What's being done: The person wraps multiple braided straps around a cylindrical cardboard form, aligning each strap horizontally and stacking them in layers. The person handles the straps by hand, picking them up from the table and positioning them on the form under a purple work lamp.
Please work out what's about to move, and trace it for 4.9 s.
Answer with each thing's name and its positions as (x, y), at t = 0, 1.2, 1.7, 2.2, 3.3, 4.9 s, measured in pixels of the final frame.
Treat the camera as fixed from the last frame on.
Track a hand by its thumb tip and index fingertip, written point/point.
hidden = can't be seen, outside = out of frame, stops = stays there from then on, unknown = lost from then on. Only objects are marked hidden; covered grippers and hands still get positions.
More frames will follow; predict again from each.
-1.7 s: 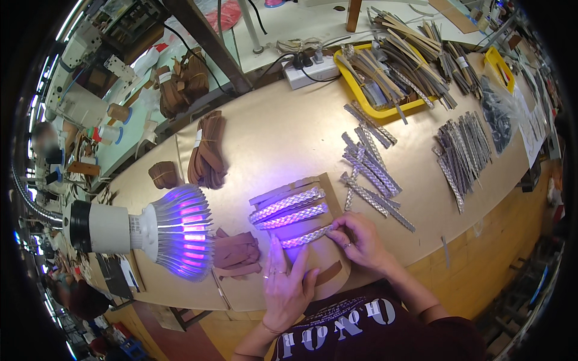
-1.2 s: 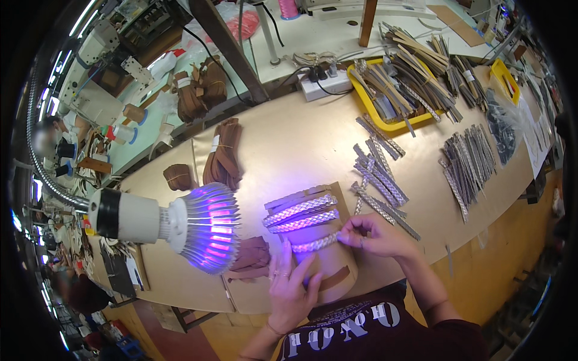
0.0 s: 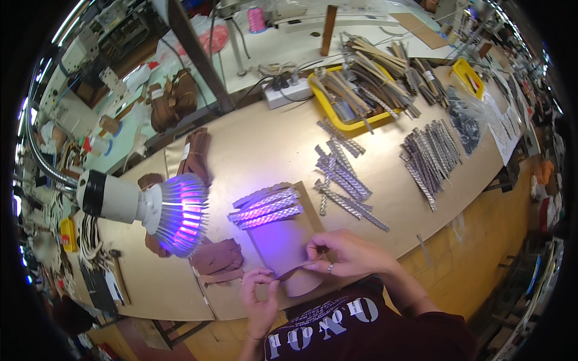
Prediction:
silver braided strap: (365, 213) (356, 213) (309, 219) (266, 234) (295, 240) (298, 235)
brown leather strip: (292, 272) (284, 241) (284, 241) (284, 241) hidden hidden
left hand: (275, 280)/(268, 280) (245, 266)/(243, 259) (254, 256)/(252, 248) (235, 240)/(232, 230) (294, 261)/(281, 249) (293, 261)/(273, 244)
right hand: (311, 268)/(315, 258) (372, 230)/(378, 224) (322, 228)/(317, 225) (281, 239)/(281, 235) (286, 241)/(306, 238) (293, 233)/(311, 227)

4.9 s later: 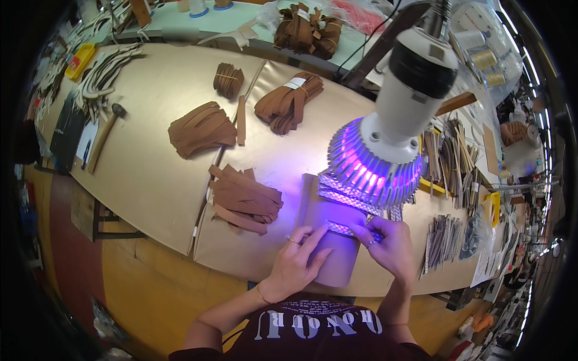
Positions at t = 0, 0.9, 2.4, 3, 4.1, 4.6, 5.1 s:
silver braided strap: (354, 232) (339, 234) (334, 229) (329, 229) (350, 201) stops
left hand: (330, 250)/(326, 225) (326, 258)/(329, 234) (326, 261)/(325, 235) (322, 261)/(322, 236) (336, 249)/(338, 217) (292, 230)/(295, 221) (269, 203)/(268, 193)
right hand: (354, 228)/(363, 232) (341, 226)/(351, 238) (352, 232)/(352, 239) (344, 231)/(346, 240) (396, 241)/(398, 244) (386, 240)/(391, 242) (330, 258)/(339, 251)

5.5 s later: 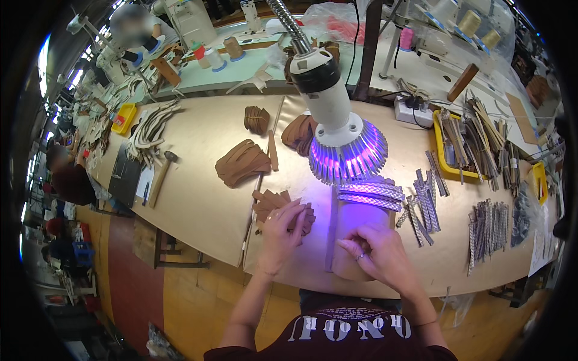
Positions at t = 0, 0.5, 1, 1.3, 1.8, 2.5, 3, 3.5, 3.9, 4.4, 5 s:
brown leather strip: (296, 219) (366, 227) (369, 226) (369, 226) (369, 226) (369, 226) (369, 226) (369, 226) (369, 226) (368, 226) (366, 218)
brown leather strip: hidden hidden hidden hidden (287, 228) (297, 229) (326, 241) (365, 249) (370, 240) (365, 239) (365, 239)
left hand: (304, 216)/(304, 209) (359, 250)/(358, 227) (349, 249)/(350, 225) (299, 225)/(293, 214) (297, 228)/(294, 220) (290, 223)/(291, 220) (319, 258)/(322, 247) (350, 257)/(357, 247) (344, 240)/(345, 228) (344, 225)/(341, 216) (344, 219)/(342, 218)
right hand: (342, 244)/(350, 238) (384, 228)/(385, 229) (393, 226)/(396, 223) (399, 226)/(401, 224) (337, 249)/(341, 241) (319, 255)/(317, 243) (317, 255)/(319, 241) (372, 259)/(366, 263) (392, 244)/(390, 248) (393, 231)/(396, 229) (390, 225)/(395, 224)

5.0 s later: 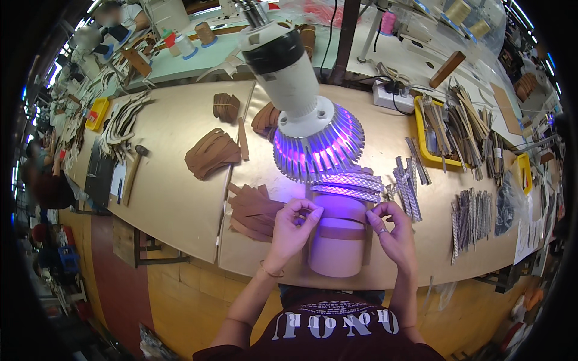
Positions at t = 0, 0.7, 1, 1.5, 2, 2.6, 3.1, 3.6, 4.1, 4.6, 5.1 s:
brown leather strip: hidden (264, 219) (249, 234) (333, 267) (347, 249) (342, 250) stops
brown leather strip: hidden hidden hidden hidden hidden (267, 231) (264, 238) (322, 276) (346, 271) (344, 263) (340, 264)
left hand: (319, 211)/(318, 208) (267, 207)/(266, 203) (242, 221)/(235, 218) (315, 269)/(314, 255) (319, 247)/(316, 238) (270, 234)/(272, 225) (264, 232)/(264, 224) (320, 279)/(316, 272) (323, 279)/(325, 258) (324, 268)/(318, 257) (316, 263)/(310, 256)
right hand: (369, 216)/(375, 215) (304, 254)/(306, 242) (269, 260)/(274, 242) (352, 262)/(356, 264) (379, 246)/(381, 252) (380, 235)/(385, 234) (302, 262)/(308, 252) (308, 289)/(310, 279) (367, 258)/(365, 258) (370, 256)/(367, 255) (362, 259)/(361, 257)

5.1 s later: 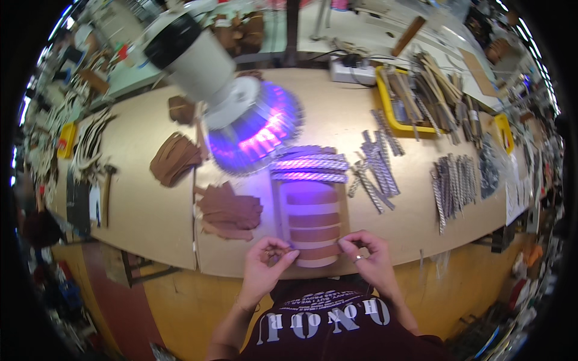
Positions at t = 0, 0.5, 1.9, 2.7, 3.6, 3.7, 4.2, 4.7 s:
silver braided strap: hidden hidden (374, 186) (406, 196) (371, 211) (360, 211) (385, 233) (339, 188)
left hand: (294, 254)/(286, 248) (281, 251)/(275, 244) (436, 272)/(441, 243) (383, 230)/(387, 205) (349, 205)/(349, 189) (328, 205)/(327, 190) (349, 227)/(359, 228) (288, 228)/(305, 218)
right hand: (341, 244)/(340, 241) (373, 211)/(377, 207) (377, 200)/(378, 197) (424, 212)/(422, 207) (408, 230)/(406, 205) (402, 234)/(401, 200) (383, 247)/(390, 221) (327, 181)/(336, 177)

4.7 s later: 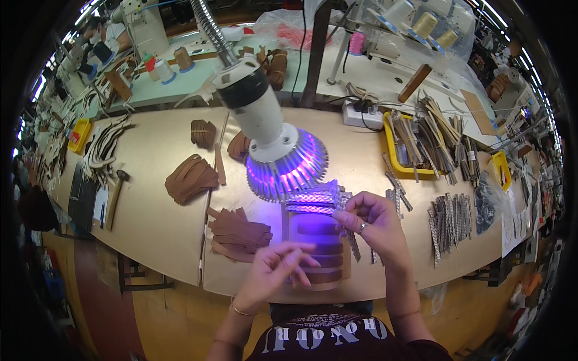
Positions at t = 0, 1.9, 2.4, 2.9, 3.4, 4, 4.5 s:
silver braided strap: (346, 221) (331, 235) (329, 233) (334, 236) (334, 233) (318, 236) (316, 236)
left hand: (298, 253)/(313, 246) (312, 261)/(310, 241) (312, 258)/(309, 237) (310, 253)/(307, 231) (300, 252)/(299, 233) (281, 250)/(285, 230) (278, 251)/(282, 231)
right hand: (336, 214)/(344, 211) (327, 227)/(340, 235) (326, 225)/(340, 233) (332, 234)/(349, 232) (345, 230)/(358, 236) (344, 230)/(345, 237) (342, 231)/(345, 237)

